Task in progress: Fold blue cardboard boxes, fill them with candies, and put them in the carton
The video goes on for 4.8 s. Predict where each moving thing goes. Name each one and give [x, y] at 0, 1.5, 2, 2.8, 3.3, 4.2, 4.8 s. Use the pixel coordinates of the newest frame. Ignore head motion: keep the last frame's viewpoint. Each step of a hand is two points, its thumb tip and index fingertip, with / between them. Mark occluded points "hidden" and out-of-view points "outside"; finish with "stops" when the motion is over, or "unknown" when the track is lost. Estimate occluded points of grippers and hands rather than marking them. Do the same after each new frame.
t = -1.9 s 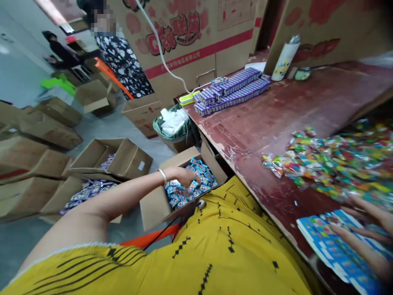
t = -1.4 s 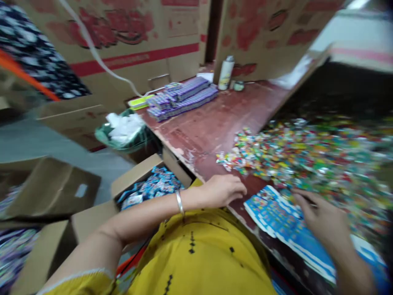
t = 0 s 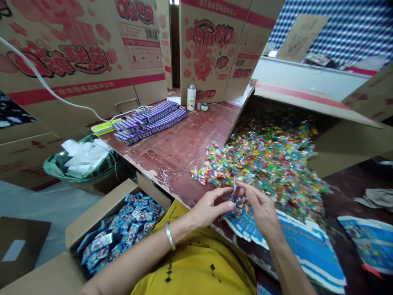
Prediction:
small blue cardboard box: [235, 195] [222, 211] [220, 212] [203, 194] [215, 193] [218, 192] [220, 201]
left hand: [236, 206]/[239, 189] [223, 207]/[218, 193] [219, 209]/[222, 189] [201, 199]/[201, 193] [215, 200]/[212, 194] [218, 201]/[215, 178] [223, 207]/[219, 190]
right hand: [245, 192]/[237, 186] [229, 195]/[234, 195] [226, 192]/[229, 201] [221, 174]/[219, 175] [231, 173]/[232, 172] [225, 186]/[219, 180] [223, 192]/[221, 191]

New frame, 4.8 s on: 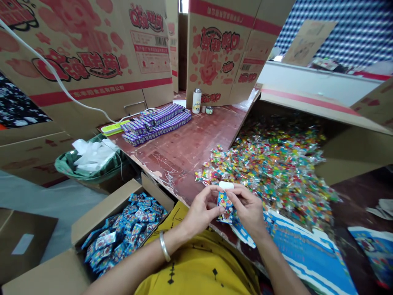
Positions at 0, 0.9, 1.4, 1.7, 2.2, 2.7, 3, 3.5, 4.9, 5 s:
small blue cardboard box: [225, 204] [222, 208] [164, 221] hidden hidden hidden hidden hidden hidden hidden
small blue cardboard box: hidden hidden [245, 218] [245, 218] [245, 218] [249, 214] [248, 208] [229, 200] [227, 213] [226, 212]
left hand: [228, 210]/[224, 194] [223, 209]/[223, 190] [163, 229]/[173, 217] [143, 224]/[154, 215] [239, 232]/[234, 215] [245, 231]/[239, 209] [249, 224]/[244, 197] [232, 211]/[240, 199] [228, 213]/[228, 199] [227, 212]/[226, 199]
right hand: [229, 195]/[226, 194] [227, 202]/[227, 196] [217, 228]/[223, 190] unknown

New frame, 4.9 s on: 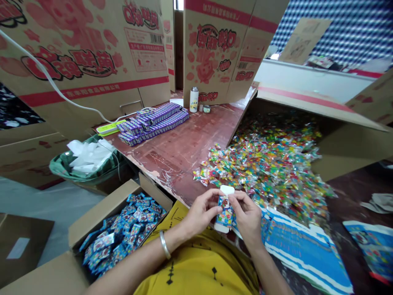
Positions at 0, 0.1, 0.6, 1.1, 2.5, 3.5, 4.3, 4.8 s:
small blue cardboard box: [225, 211] [225, 210] [220, 210] [218, 216] [220, 196] [223, 202] [218, 201] hidden
left hand: [226, 211]/[225, 197] [224, 210]/[223, 197] [219, 208]/[219, 190] [217, 209]/[220, 193] [220, 203]/[220, 189] [223, 206]/[216, 188] [219, 204]/[216, 188] [136, 237]/[148, 225]
right hand: [231, 198]/[230, 198] [231, 198]/[231, 199] [223, 194]/[226, 195] [222, 199]/[222, 202] [223, 185]/[219, 192] [226, 190]/[227, 191] [215, 219]/[218, 186] unknown

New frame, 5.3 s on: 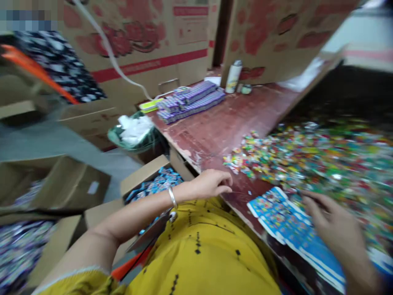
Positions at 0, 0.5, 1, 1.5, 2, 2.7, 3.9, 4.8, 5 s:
small blue cardboard box: [267, 205] [276, 201] [278, 192] [261, 203] [262, 189] [258, 199] [241, 197] [253, 184] [255, 183]
left hand: [233, 190]/[232, 188] [265, 216]/[265, 193] [278, 209]/[277, 180] [272, 209]/[274, 212] [264, 190]/[255, 168] [260, 197]/[257, 181] [240, 188]/[232, 179] [257, 190]/[255, 181] [259, 192]/[256, 181]
right hand: [306, 202]/[301, 195] [288, 191]/[291, 196] [296, 187]/[291, 191] [277, 201]/[277, 205] [273, 189]/[278, 179] [272, 186]/[275, 182] [244, 166]/[245, 159] [269, 167]/[265, 169] [271, 169]/[267, 173]

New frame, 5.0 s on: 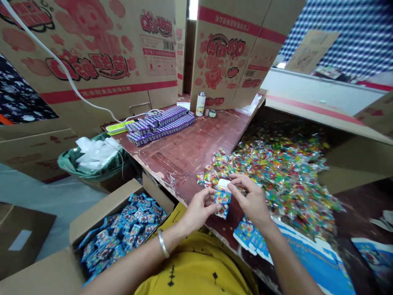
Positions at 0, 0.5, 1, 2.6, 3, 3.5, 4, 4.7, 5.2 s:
small blue cardboard box: [222, 200] [224, 204] [222, 209] hidden hidden hidden hidden hidden hidden
small blue cardboard box: hidden hidden hidden [249, 226] [249, 226] [249, 223] [248, 211] [232, 205] [230, 217]
left hand: [225, 208]/[223, 198] [228, 212]/[223, 195] [225, 212]/[217, 193] [196, 215]/[202, 214] [240, 241]/[249, 240] [240, 243]/[250, 241] [250, 228]/[250, 198] [235, 207]/[237, 205] [233, 215]/[234, 202]
right hand: [232, 186]/[230, 189] [227, 197]/[226, 192] [226, 195]/[229, 197] [261, 208]/[260, 200] [260, 215]/[257, 211] [253, 209]/[254, 208] [258, 201]/[258, 206] [241, 210]/[245, 200] [237, 208]/[235, 205]

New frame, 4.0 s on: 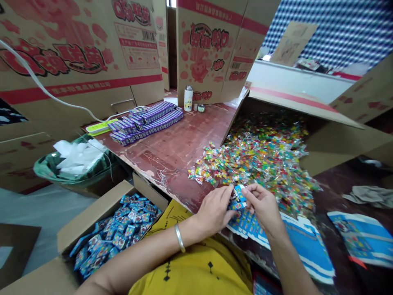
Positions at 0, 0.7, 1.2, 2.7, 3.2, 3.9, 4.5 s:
small blue cardboard box: [238, 199] [222, 195] [220, 207] [211, 212] [211, 214] [198, 200] [209, 193]
left hand: [238, 214]/[237, 187] [223, 196]/[225, 195] [222, 204]/[223, 191] [212, 205]/[215, 190] [214, 209]/[215, 190] [191, 192]/[185, 186] [206, 204]/[206, 195]
right hand: [244, 188]/[245, 194] [229, 198]/[233, 189] [226, 197]/[224, 195] [218, 196]/[217, 197] [214, 192]/[218, 197] [212, 182]/[213, 179] [215, 179]/[217, 181]

